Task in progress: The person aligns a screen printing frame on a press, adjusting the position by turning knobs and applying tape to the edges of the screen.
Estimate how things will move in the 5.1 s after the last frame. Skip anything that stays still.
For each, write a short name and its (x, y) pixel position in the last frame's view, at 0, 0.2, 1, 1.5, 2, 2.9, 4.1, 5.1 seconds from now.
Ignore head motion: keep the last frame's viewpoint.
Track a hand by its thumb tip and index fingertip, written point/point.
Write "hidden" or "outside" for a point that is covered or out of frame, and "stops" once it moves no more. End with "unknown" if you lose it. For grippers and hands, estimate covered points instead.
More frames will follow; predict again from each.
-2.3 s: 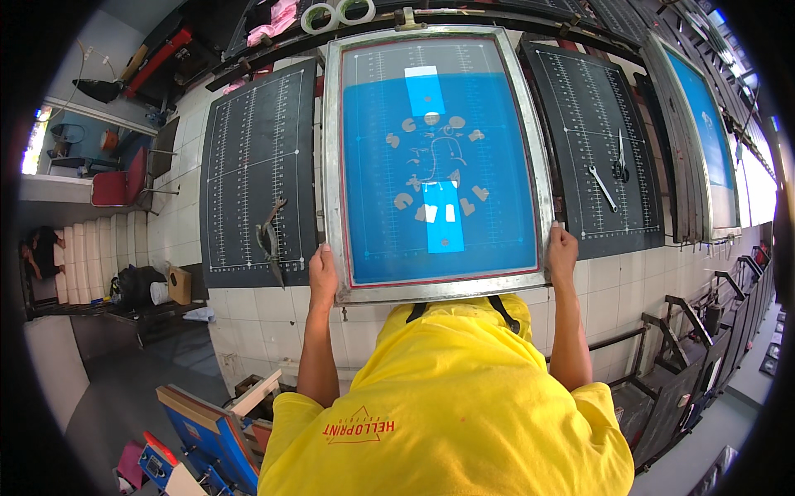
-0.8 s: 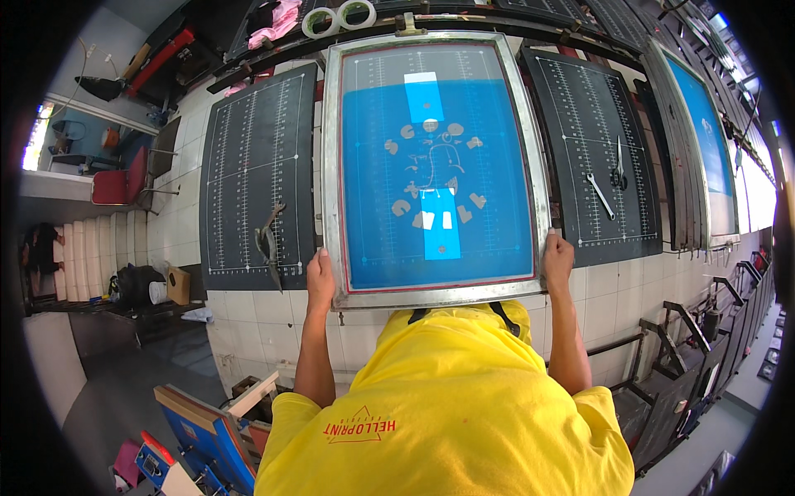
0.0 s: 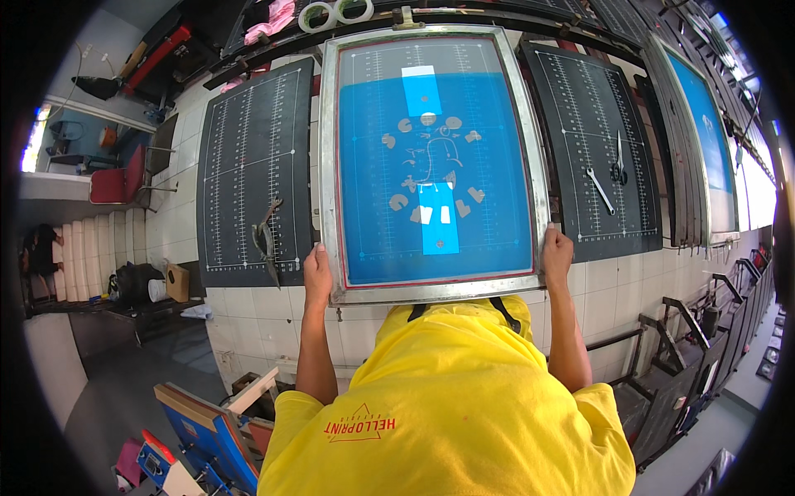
aluminium screen printing frame with blue mesh: (431, 164) (431, 164) (431, 161) (430, 160) (431, 158) (432, 158) (432, 157) (429, 120)
silver wrench: (600, 191) (600, 191) (600, 191) (600, 191) (600, 191) (600, 191) (598, 186) (470, 39)
left hand: (320, 245)/(329, 247) (320, 246)/(329, 248) (321, 246)/(329, 250) (321, 245)/(329, 247) (321, 244)/(329, 249) (321, 244)/(329, 252) (322, 249)/(325, 243) (327, 47)/(325, 44)
right hand: (553, 225)/(551, 245) (553, 225)/(551, 246) (553, 226)/(552, 244) (552, 226)/(551, 243) (553, 224)/(551, 246) (553, 224)/(552, 246) (599, 198)/(601, 204) (484, 46)/(489, 44)

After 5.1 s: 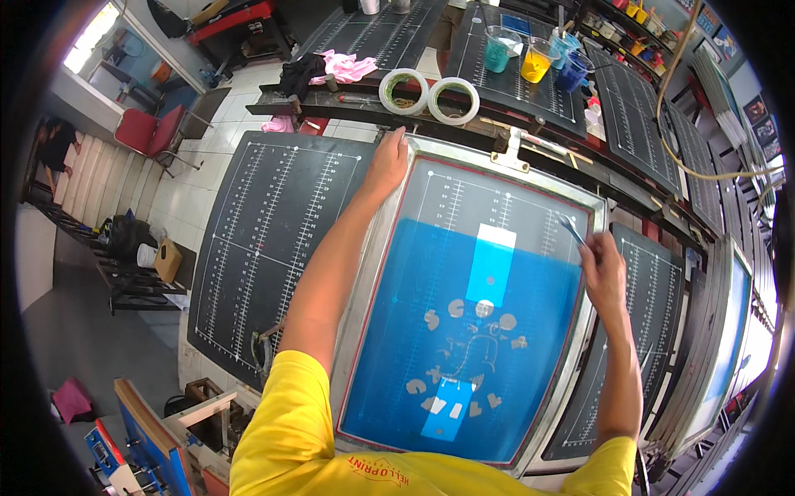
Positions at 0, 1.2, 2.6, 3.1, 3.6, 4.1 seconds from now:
silver wrench: (578, 236) hidden hidden hidden hidden (470, 138)
left hand: (405, 139)/(404, 130) (408, 133)/(413, 139) (409, 140)/(411, 129) (408, 138)/(409, 131) (417, 133)/(422, 135) (409, 133)/(412, 136)
right hand: (585, 247)/(592, 245) (425, 114)/(421, 112) (389, 133)/(391, 129) (398, 132)/(399, 128) (417, 127)/(422, 125) (490, 139)/(481, 133)

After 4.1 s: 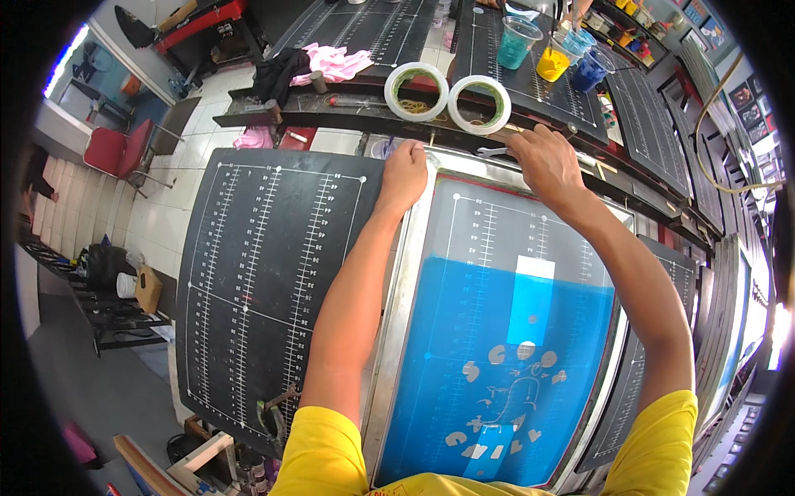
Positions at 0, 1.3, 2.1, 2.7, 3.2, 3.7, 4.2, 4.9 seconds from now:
silver wrench: (499, 151) (453, 138) (535, 180) (599, 221) (646, 356) (635, 356) (636, 350) (634, 357)
left hand: (419, 144)/(420, 147) (409, 141)/(417, 146) (433, 137)/(422, 147) (426, 142)/(419, 147) (425, 137)/(415, 143) (414, 128)/(400, 134) (408, 122)/(388, 119) (411, 127)/(413, 132)
right hand: (523, 152)/(512, 145) (473, 145)/(472, 143) (406, 113)/(406, 109) (616, 233)/(626, 230) (651, 364)/(648, 366) (639, 366)/(636, 367) (640, 360)/(639, 360) (638, 367)/(636, 368)

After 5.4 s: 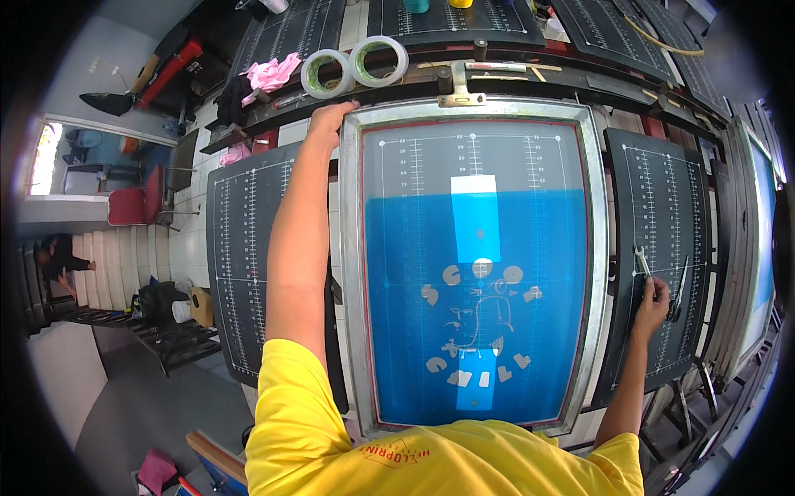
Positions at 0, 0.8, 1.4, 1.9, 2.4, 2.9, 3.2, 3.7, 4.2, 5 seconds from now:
silver wrench: (646, 269) (662, 256) (746, 334) (688, 293) (662, 248) (617, 228) (612, 225) (575, 197) (435, 72) (346, 69)
green-handled pliers: (290, 372) (290, 372) (290, 372) (290, 372) (290, 372) (290, 362) (255, 370) (291, 128) (327, 85) (340, 85)
left hand: (357, 101)/(356, 104) (343, 103)/(350, 115) (333, 102)/(347, 112) (341, 101)/(350, 113) (238, 291)/(245, 284) (306, 360)/(278, 356) (240, 352)/(238, 351) (299, 106)/(285, 120) (313, 60)/(315, 76) (340, 69)/(332, 63)
right hand: (652, 279)/(651, 282) (667, 271)/(662, 272) (744, 337)/(744, 327) (687, 298)/(680, 297) (660, 259)/(650, 258) (622, 229)/(612, 230) (611, 237)/(604, 243) (576, 214)/(572, 220) (420, 97)/(433, 97) (353, 76)/(354, 60)

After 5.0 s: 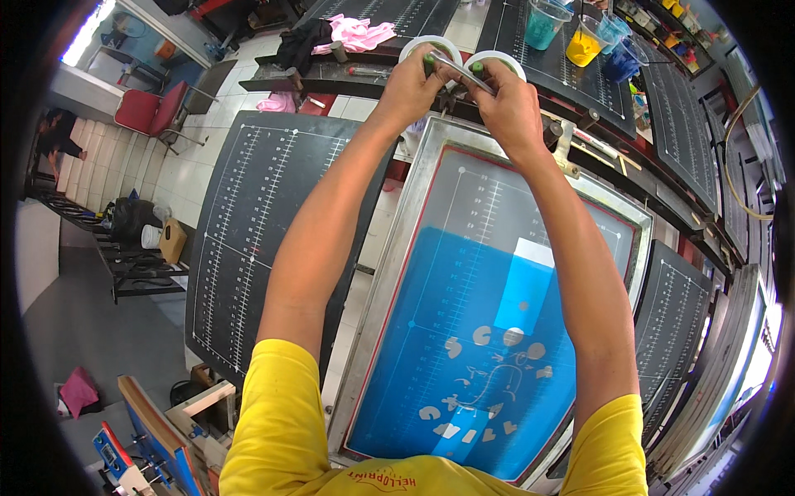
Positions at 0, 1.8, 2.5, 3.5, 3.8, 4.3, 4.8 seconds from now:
silver wrench: (465, 73) (491, 73) (499, 74) (497, 124) (476, 122) (470, 118) (468, 116)
green-handled pliers: (450, 87) (457, 92) (456, 88) (462, 93) stops
left hand: (459, 69)/(447, 58) (479, 59)/(496, 53) (471, 38)/(491, 66) (499, 83)/(493, 79) (493, 76)/(493, 75) stops
right hand: (469, 86)/(476, 68) (484, 87)/(492, 82) (475, 88)/(481, 87) (515, 132)/(508, 119) (497, 129)/(488, 120) (487, 111)/(487, 107) (486, 112)/(486, 115)

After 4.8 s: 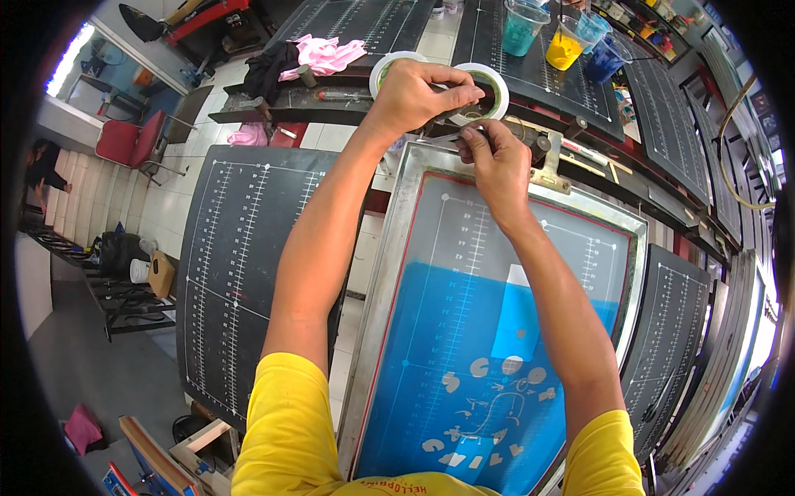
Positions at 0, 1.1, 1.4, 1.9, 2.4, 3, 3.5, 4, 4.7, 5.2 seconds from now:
silver wrench: (447, 138) (442, 132) (441, 135) (438, 136) (433, 135) (429, 136) (528, 157) (637, 393) (628, 432) (619, 448)
green-handled pliers: (441, 118) (446, 117) (444, 122) (443, 125) (436, 125) (437, 122) (445, 106) (274, 243) (260, 401) (260, 401)
left hand: (475, 93)/(472, 91) (479, 96)/(478, 90) (480, 110)/(479, 97) (482, 106)/(477, 96) (481, 100)/(478, 97) (486, 94)/(484, 92) (465, 87)/(474, 79) (238, 171)/(245, 152) (247, 351)/(237, 336) (329, 430)/(326, 413)
right hand: (467, 132)/(466, 136) (453, 127)/(458, 128) (453, 131)/(458, 131) (452, 134)/(458, 129) (451, 127)/(457, 126) (437, 125)/(452, 122) (496, 135)/(502, 130) (673, 365)/(659, 369) (622, 425)/(630, 419) (569, 448)/(569, 438)

